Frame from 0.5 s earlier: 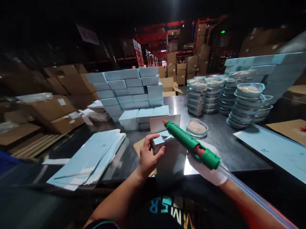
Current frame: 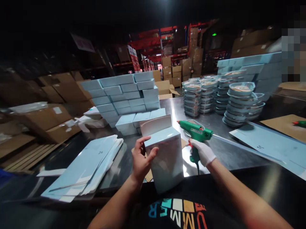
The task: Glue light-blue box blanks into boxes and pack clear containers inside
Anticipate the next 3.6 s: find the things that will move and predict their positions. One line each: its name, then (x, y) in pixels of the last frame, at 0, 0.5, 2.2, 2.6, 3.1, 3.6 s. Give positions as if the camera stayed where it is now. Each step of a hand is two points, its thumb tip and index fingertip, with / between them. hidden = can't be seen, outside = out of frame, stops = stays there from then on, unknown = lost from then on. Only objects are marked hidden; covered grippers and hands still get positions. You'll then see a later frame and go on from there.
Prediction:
green hot glue gun: (195, 134) hidden (186, 147) (186, 147) (186, 147) hidden
light-blue box: (165, 158) (175, 160) (156, 136) (169, 152) (173, 158) (176, 155)
clear lidded container: (193, 124) (193, 124) (200, 130) (209, 131) (198, 151) (175, 149)
left hand: (158, 146)/(150, 139) (165, 151)/(158, 142) (148, 153)/(136, 139) (162, 161)/(152, 147) (167, 167)/(158, 151) (169, 166)/(162, 150)
right hand: (189, 138)/(190, 143) (182, 136)/(182, 129) (207, 130)/(205, 130) (225, 123)/(220, 124) (204, 132)/(202, 137) (186, 155)/(187, 138)

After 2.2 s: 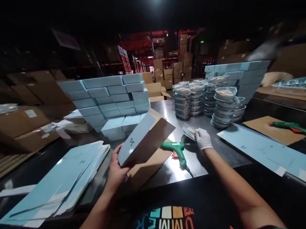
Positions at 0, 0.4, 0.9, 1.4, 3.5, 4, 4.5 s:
green hot glue gun: (176, 150) (176, 150) (176, 150) hidden hidden (182, 142) (176, 160)
light-blue box: (145, 140) (158, 156) (163, 162) (165, 160) (159, 157) (156, 160) (156, 156)
clear lidded container: (190, 132) (196, 134) (186, 155) (164, 152) hidden hidden hidden
left hand: (135, 159)/(123, 145) (150, 166)/(141, 152) (156, 172)/(148, 156) (158, 171)/(151, 155) (155, 157)/(151, 151) (148, 157)/(144, 150) (145, 157)/(145, 149)
right hand: (196, 132)/(194, 132) (210, 127)/(206, 127) (190, 137)/(189, 141) (174, 160)/(175, 141) unknown

